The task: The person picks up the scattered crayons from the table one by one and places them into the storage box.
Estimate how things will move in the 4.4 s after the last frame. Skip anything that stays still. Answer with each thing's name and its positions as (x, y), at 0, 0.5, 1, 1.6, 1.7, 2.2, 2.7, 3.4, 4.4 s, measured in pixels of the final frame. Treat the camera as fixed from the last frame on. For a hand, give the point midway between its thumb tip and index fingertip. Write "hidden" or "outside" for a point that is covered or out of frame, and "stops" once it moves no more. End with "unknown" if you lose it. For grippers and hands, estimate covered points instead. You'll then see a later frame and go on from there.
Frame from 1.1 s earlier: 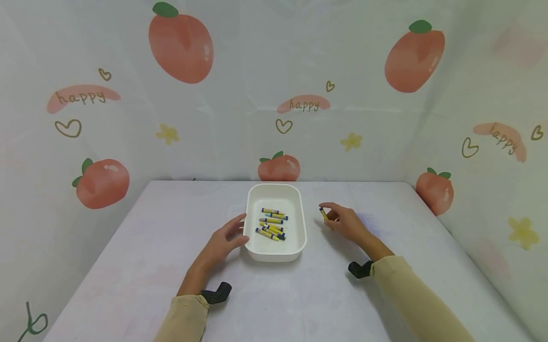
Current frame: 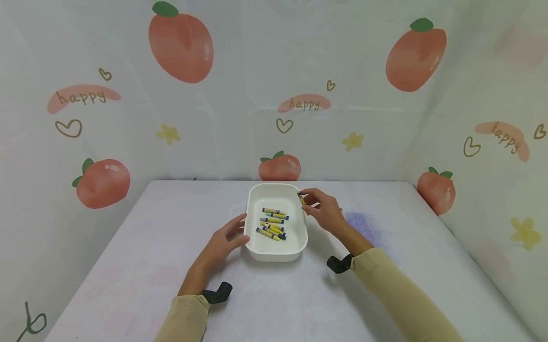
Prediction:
orange crayon with yellow wrapper: (302, 201) (291, 202) (283, 200) (280, 226) stops
right hand: (299, 201) (287, 202) (279, 201) (279, 200) (281, 199) (296, 196) (310, 201) (332, 210) (338, 214)

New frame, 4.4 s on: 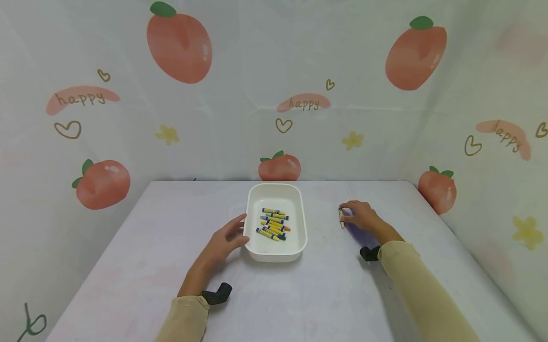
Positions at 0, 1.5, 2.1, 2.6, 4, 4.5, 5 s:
crayon with yellow wrapper: (342, 218) (328, 207) (314, 202) (296, 203) (267, 219) (264, 239) (264, 239)
right hand: (338, 214) (325, 207) (310, 200) (293, 204) (265, 222) (265, 222) (274, 220)

